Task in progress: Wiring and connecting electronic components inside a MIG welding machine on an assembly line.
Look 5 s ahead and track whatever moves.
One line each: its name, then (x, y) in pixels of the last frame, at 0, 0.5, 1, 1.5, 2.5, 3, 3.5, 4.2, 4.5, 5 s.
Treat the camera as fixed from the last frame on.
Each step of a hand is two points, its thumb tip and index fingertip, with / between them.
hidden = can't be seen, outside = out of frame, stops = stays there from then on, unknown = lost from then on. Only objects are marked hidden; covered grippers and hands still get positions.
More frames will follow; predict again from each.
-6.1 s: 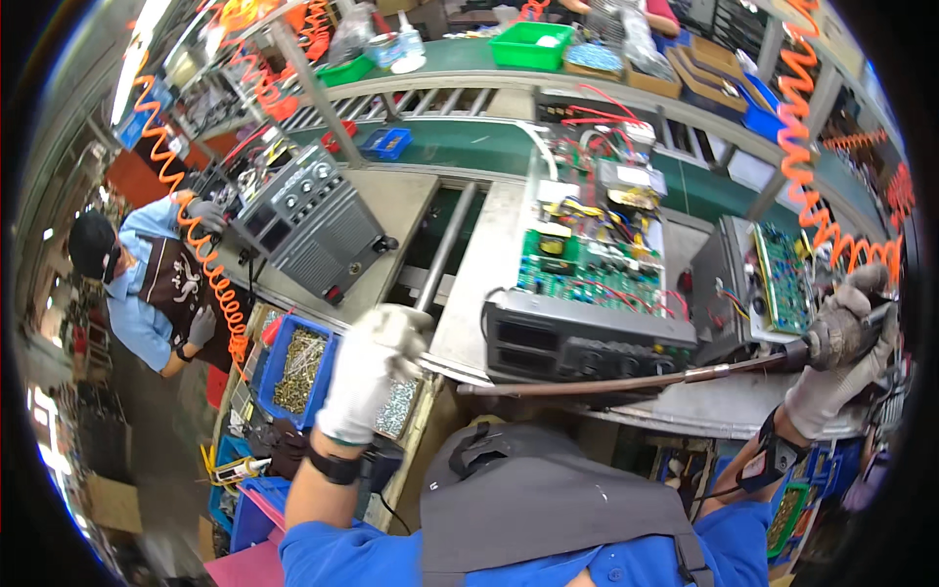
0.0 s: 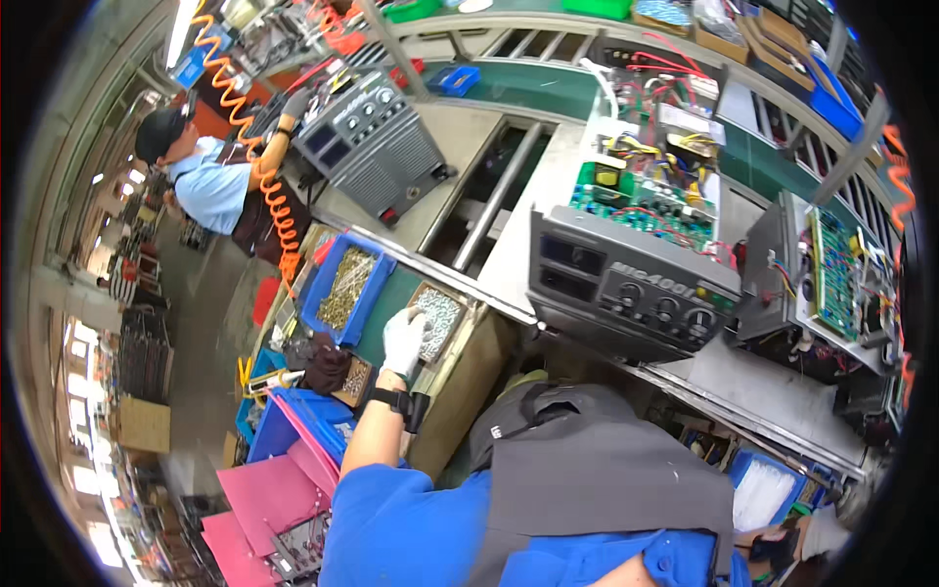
open grey MIG welding machine: (643, 213) (643, 213) (643, 213) (643, 213) (635, 204) (614, 185) (584, 173) (579, 189) (576, 195) (552, 192)
pneumatic screwdriver with long bit: hidden hidden (822, 503) (821, 498) (821, 542) hidden (885, 243) (735, 112) (752, 92) (658, 54)
small silver screw: hidden hidden (609, 375) (628, 408) (605, 442) (654, 419) (621, 244) (698, 184) hidden hidden
left hand: (424, 314)/(427, 313) (415, 336)/(412, 333) (582, 350)/(593, 348) (612, 387)/(617, 391) (502, 268)/(506, 257) (468, 175)/(485, 173) (482, 227)/(470, 214) (559, 287)/(537, 277) (561, 283)/(536, 259) (558, 280)/(525, 259)

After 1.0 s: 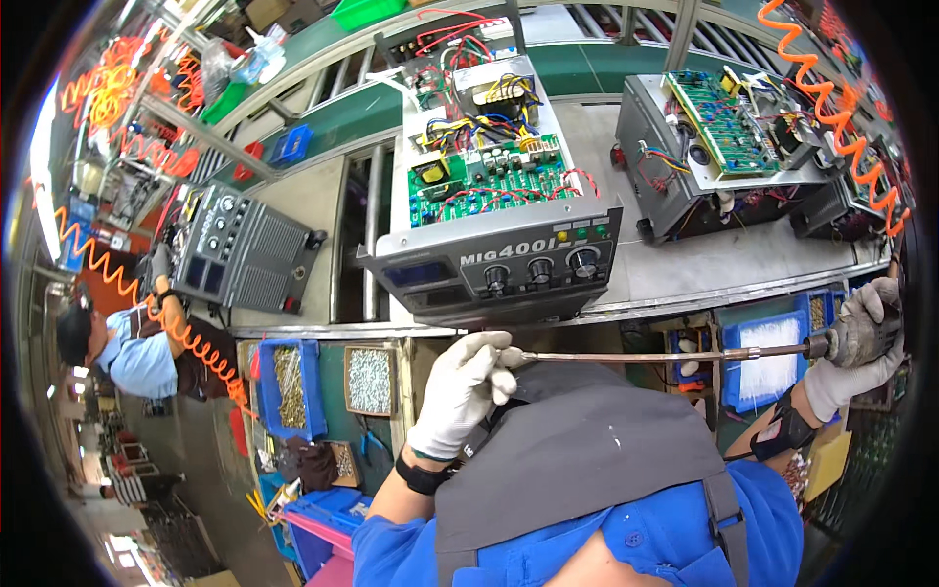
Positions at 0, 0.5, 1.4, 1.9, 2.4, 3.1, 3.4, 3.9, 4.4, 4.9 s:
open grey MIG welding machine: (484, 191) (484, 191) (489, 174) (464, 166) (426, 174) (426, 193) (426, 200) (402, 211) (445, 101) (443, 114)
pneumatic screwdriver with long bit: (830, 345) (826, 341) (855, 371) (884, 403) (756, 64) (516, 39) (501, 11) (364, 51) outside outside
small silver screw: (525, 355) (549, 383) (574, 404) (614, 355) (482, 224) (493, 138) hidden hidden hidden hidden
left hand: (483, 348)/(498, 339) (528, 369)/(541, 366) (392, 304)/(394, 290) (325, 236)/(341, 225) (353, 280)/(342, 272) (450, 293)/(426, 295) (449, 289)/(415, 281) (445, 288)/(406, 287) (441, 300)/(393, 303) (447, 316)/(415, 300)
right hand: (897, 331)/(898, 296) (884, 328)/(880, 304) unknown

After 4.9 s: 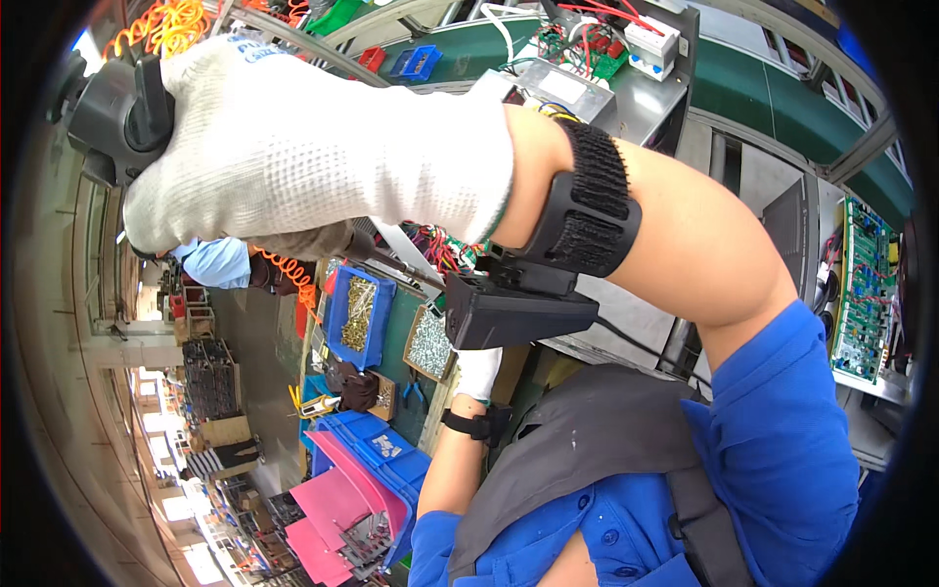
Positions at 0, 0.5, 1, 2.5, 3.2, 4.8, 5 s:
open grey MIG welding machine: (565, 100) (546, 139) (544, 133) (487, 177) (539, 162) (557, 151) (563, 163)
pneumatic screwdriver with long bit: (125, 129) (100, 254) (105, 244) hidden (703, 462) hidden hidden
left hand: (498, 323)/(474, 297) (496, 337)/(470, 309) (505, 331)/(472, 303) (404, 291)/(356, 250) (351, 192)/(352, 161) (481, 351)/(450, 287) (467, 340)/(428, 281)
right hand: (174, 235)/(217, 224) (182, 352)/(188, 315) (189, 341)/(190, 308) unknown

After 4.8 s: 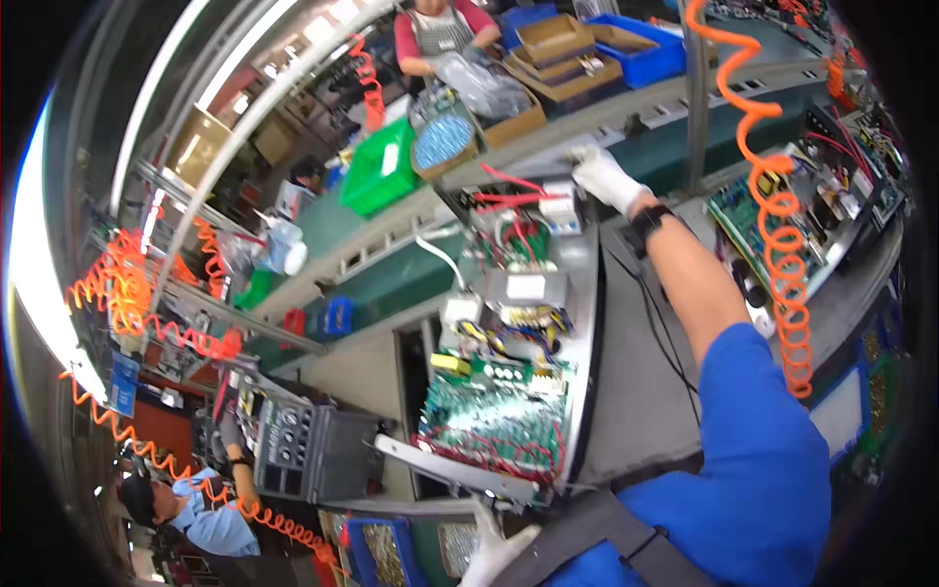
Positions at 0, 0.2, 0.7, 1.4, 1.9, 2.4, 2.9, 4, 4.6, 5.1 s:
open grey MIG welding machine: (499, 345) (510, 352) (504, 389) (541, 389) stops
bunch of white cable ties: hidden hidden hidden hidden (837, 390) (883, 400) (710, 479) (611, 540) (590, 556) (584, 548)
left hand: (529, 527)/(473, 495) (513, 525)/(449, 499) (413, 491)/(384, 460) (408, 475)/(369, 459) (439, 533)/(401, 522) (523, 521)/(509, 509) (717, 506)/(728, 447) (609, 545)/(618, 530) (585, 527)/(596, 522) (591, 546)/(593, 546)
right hand: (578, 174)/(558, 156) (616, 204)/(596, 185) (676, 436)/(696, 392) (846, 414)/(846, 411) (839, 392)/(838, 388) unknown

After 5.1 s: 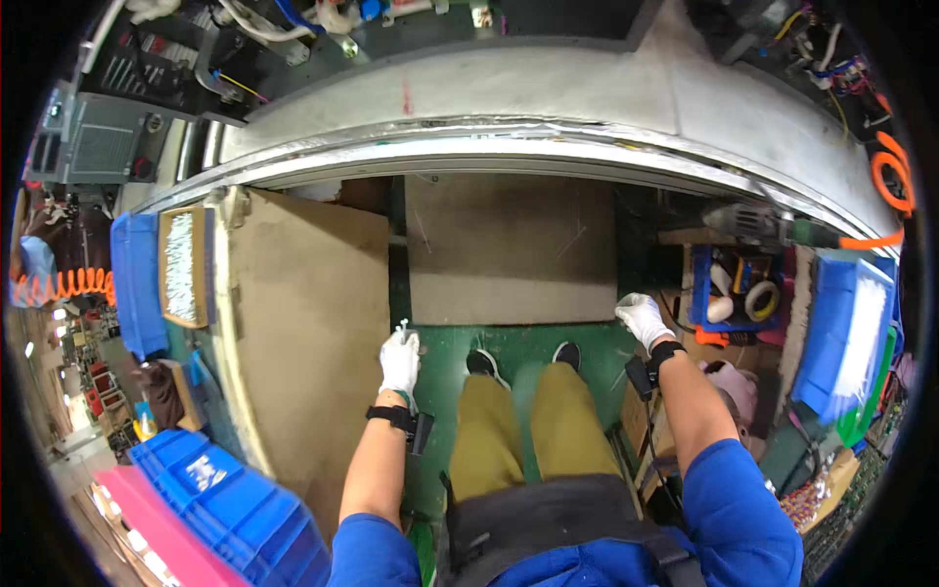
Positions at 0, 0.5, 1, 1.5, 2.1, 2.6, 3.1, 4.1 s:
bunch of white cable ties: (403, 335) (426, 252) (426, 250) (459, 265) (470, 335) (640, 159) (578, 24) outside
white cable tie: (571, 244) (571, 244) (578, 189) (507, 265) (533, 353) hidden hidden hidden
white cable tie: (575, 205) (575, 205) (577, 181) (499, 261) (534, 439) hidden hidden hidden
left hand: (414, 336)/(419, 337) (431, 257)/(417, 248) (428, 256)/(423, 254) (462, 275)/(468, 271) (484, 304)/(493, 282) (647, 135)/(649, 131) (603, 45)/(581, 55) outside
right hand: (616, 309)/(619, 306) (584, 229)/(599, 222) (586, 190)/(588, 183) (499, 244)/(500, 239) (534, 274)/(547, 243) (692, 175)/(702, 140) (610, 5)/(598, 29) (341, 18)/(354, 42)

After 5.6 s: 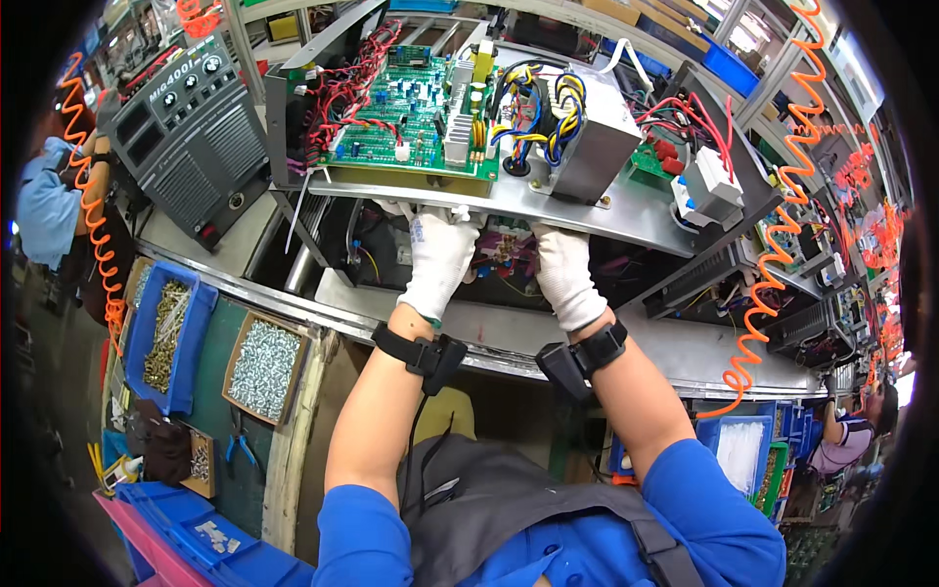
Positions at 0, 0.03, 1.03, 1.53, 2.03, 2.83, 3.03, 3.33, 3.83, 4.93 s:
bunch of white cable ties: (452, 216) (451, 216) (437, 224) (586, 370) (556, 294) (561, 262) (572, 261) (598, 257) (598, 265) hidden
white cable tie: hidden hidden hidden (593, 357) (612, 332) (607, 272) (608, 265) (614, 264) (621, 279) (625, 286)
left hand: (469, 235)/(463, 235) (470, 233)/(463, 235) (457, 232)/(456, 221) (589, 377)/(569, 387) (568, 302)/(559, 295) (555, 273)/(565, 255) (573, 266)/(574, 254) (593, 264)/(594, 256) (604, 280)/(600, 279) (617, 270)/(604, 262)
right hand: (534, 243)/(528, 236) (534, 245)/(527, 234) (512, 261)/(509, 251) (600, 359)/(593, 337) (642, 308)/(639, 322) (607, 264)/(604, 264) (620, 269)/(611, 262) (617, 269)/(614, 276) (635, 282)/(635, 280) (645, 301)/(636, 296)

